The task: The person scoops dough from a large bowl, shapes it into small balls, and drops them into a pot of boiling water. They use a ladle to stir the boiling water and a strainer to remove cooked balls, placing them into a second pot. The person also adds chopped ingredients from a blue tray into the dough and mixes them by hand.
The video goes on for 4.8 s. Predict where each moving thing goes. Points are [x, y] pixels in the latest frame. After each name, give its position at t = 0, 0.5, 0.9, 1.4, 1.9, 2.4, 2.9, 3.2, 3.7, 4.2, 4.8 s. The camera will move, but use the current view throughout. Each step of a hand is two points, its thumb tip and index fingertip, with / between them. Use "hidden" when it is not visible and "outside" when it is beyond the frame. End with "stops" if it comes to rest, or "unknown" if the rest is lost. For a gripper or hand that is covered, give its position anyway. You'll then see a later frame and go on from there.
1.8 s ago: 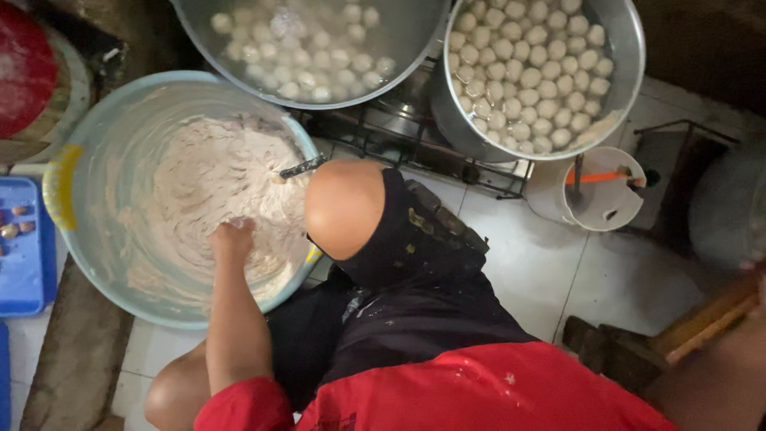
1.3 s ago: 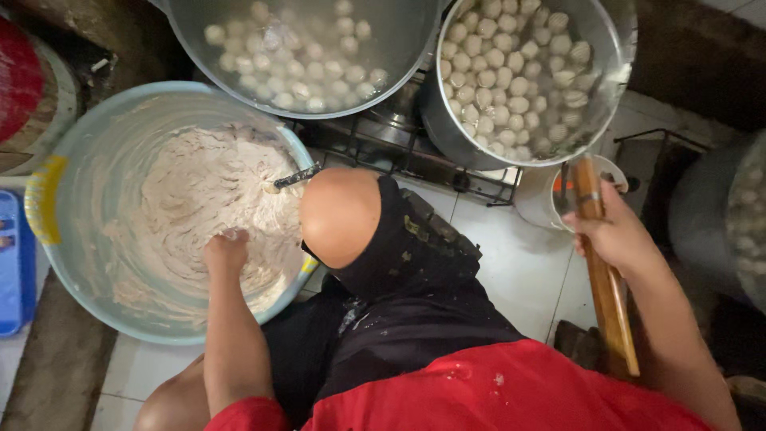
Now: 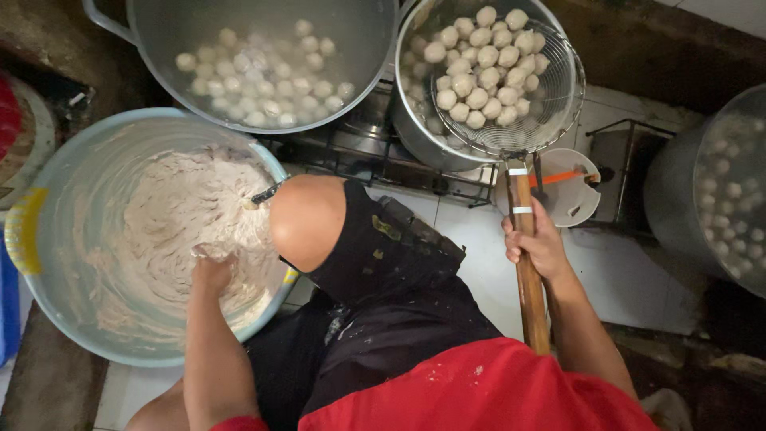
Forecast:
wire strainer with wooden handle: [518, 174] [565, 171] [720, 179] [682, 256] [674, 270] [549, 150] [496, 144] [505, 157] [515, 168] [596, 169] outside
right hand: [512, 238]/[517, 193] [546, 243]/[557, 202] [676, 213]/[682, 205] [680, 193]/[685, 195] [671, 188]/[704, 170] [543, 209]/[549, 165] [506, 181]/[497, 170] [511, 207]/[504, 172] [515, 241]/[518, 191] [573, 244]/[587, 209] [744, 196]/[753, 193]

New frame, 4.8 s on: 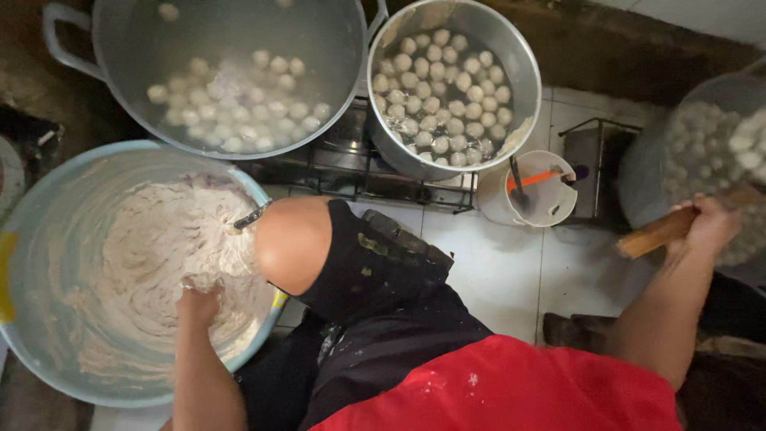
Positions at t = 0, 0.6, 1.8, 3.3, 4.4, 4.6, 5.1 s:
wire strainer with wooden handle: [730, 201] [701, 220] [476, 162] [714, 191] [553, 145] [523, 149] [497, 164]
right hand: [709, 188]/[716, 185] [680, 204]/[709, 180] [482, 192]/[470, 171] [678, 210]/[676, 208] [555, 207]/[568, 150] [529, 197]/[537, 149] [513, 197]/[500, 182]

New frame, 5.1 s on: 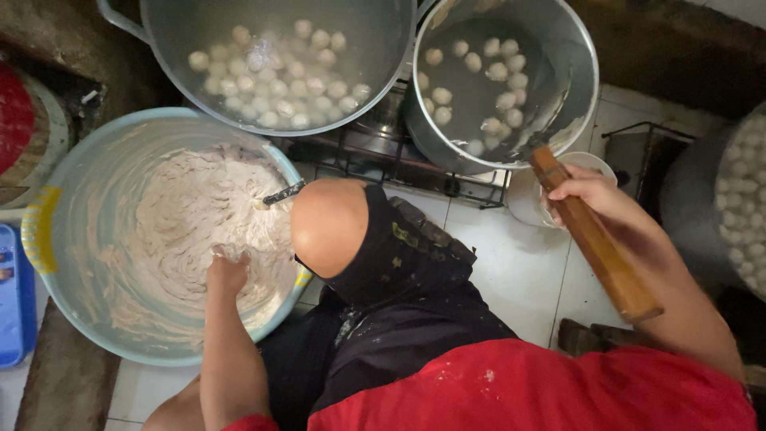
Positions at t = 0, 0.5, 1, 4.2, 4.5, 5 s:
wire strainer with wooden handle: [541, 158] [514, 150] [542, 166] hidden hidden hidden
small scoop spoon with black handle: [276, 196] [276, 196] [276, 196] [276, 196] [274, 208] [298, 50]
pale sticky dough: [215, 225] [215, 225] [215, 225] [215, 225] [221, 234] [251, 221]
left hand: [247, 254]/[212, 247] [246, 253]/[210, 245] [247, 250]/[213, 241] [213, 270]/[190, 280] [178, 269]/[152, 282] [165, 186]/[149, 193]
right hand: [554, 194]/[541, 178] [536, 190]/[512, 161] [570, 225]/[543, 191] [279, 153]/[260, 132] [265, 223]/[260, 221] [269, 94]/[261, 59]

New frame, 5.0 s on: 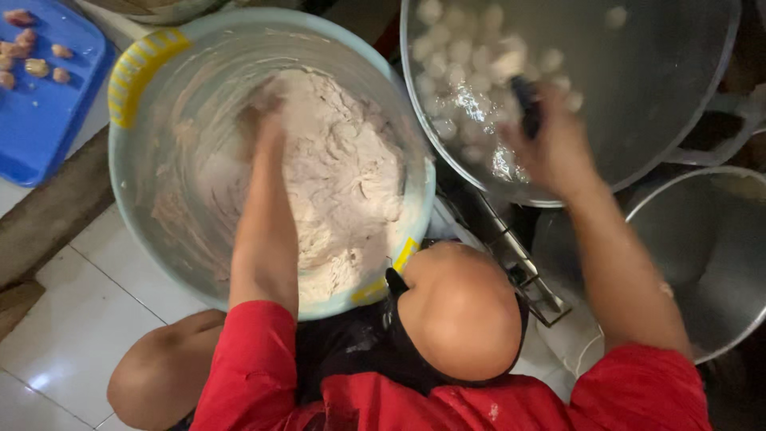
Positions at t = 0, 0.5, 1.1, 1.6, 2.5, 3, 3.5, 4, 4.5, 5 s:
small scoop spoon with black handle: [522, 90] [531, 107] [441, 180] [472, 169] [481, 157] [472, 130] [561, 63] [433, 181] [540, 118] [448, 205]
pale sticky dough: [323, 180] [300, 164] [304, 164] [306, 170] [292, 170] [307, 172] [307, 171] [297, 175] stops
left hand: [286, 102]/[264, 95] [410, 149]/[402, 139] [411, 166]/[395, 158] [411, 156]/[396, 155] [410, 157]/[394, 152] [346, 160]/[319, 173] [383, 163]/[359, 153] [418, 163]/[404, 153] [395, 158]/[381, 154] [422, 177]/[413, 169]
right hand: [503, 133]/[524, 96] [522, 117]/[523, 102] [463, 181]/[451, 159] [490, 169]/[480, 147] [491, 165]/[482, 142] [474, 144]/[464, 128] [537, 85]/[534, 84] [443, 183]/[433, 156] [527, 127]/[524, 107] [457, 201]/[446, 178]

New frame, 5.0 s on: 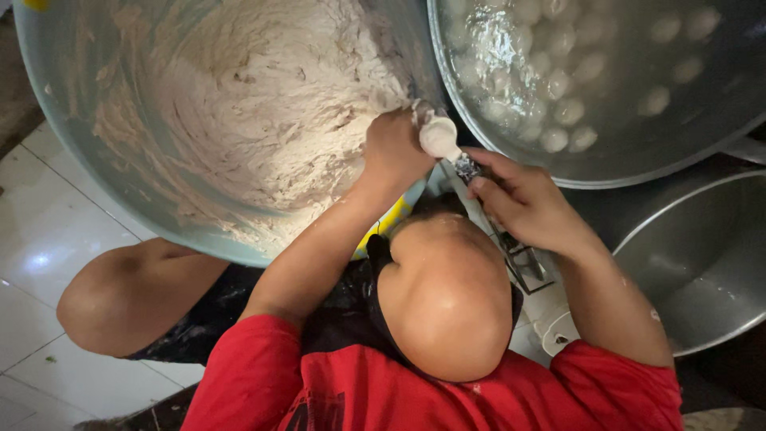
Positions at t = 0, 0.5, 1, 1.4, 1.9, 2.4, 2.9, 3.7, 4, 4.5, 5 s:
small scoop spoon with black handle: [461, 162] [607, 107] [444, 153] outside [499, 117] [505, 97] [464, 125] [599, 33] [441, 124] outside [526, 6]
pale sticky dough: [275, 102] [279, 105] [272, 105] [285, 76] [276, 91] [271, 102] [274, 99] [265, 92] [259, 96] [288, 93] [262, 91]
left hand: [440, 133]/[429, 120] [426, 119]/[409, 107] [404, 136]/[380, 126] [319, 137]/[313, 155] [430, 108]/[411, 88] [407, 105]/[379, 93] [434, 117]/[416, 101] [415, 91]/[398, 84] [428, 105]/[416, 89] [354, 45]/[313, 62] [402, 79]/[382, 65]
right hand: [482, 182]/[472, 146] [589, 145]/[593, 118] [469, 179]/[454, 145] [652, 33]/outside [532, 137]/[526, 112] [518, 137]/[516, 95] [491, 156]/[488, 118] [580, 79]/[578, 43] [462, 153]/[453, 116] outside [538, 57]/[531, 23]

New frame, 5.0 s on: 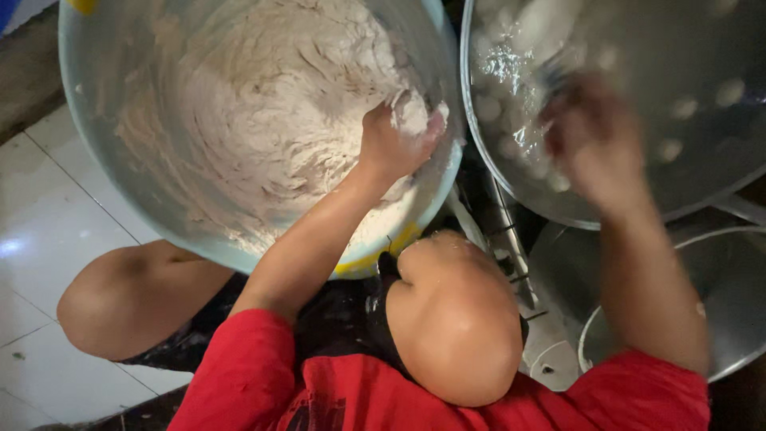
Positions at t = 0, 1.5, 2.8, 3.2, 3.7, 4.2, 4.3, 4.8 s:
small scoop spoon with black handle: [553, 69] [550, 75] [643, 34] [488, 139] [554, 98] [487, 147] [465, 159] [603, 83]
pale sticky dough: [305, 108] [289, 123] [310, 107] [295, 112] [302, 103] [303, 116] [301, 123] [300, 107]
left hand: [434, 115]/[417, 101] [423, 127]/[397, 115] [380, 116]/[358, 113] [442, 124]/[425, 113] [438, 120]/[409, 102] [448, 136]/[433, 123] [450, 145]/[439, 130] [431, 133]/[406, 116]
right hand: [559, 112]/[554, 84] [555, 111]/[559, 69] [645, 69]/[662, 39] [516, 163]/[513, 135] [562, 135]/[566, 98] [508, 171]/[508, 138] [482, 185]/[482, 150] [597, 114]/[610, 77]

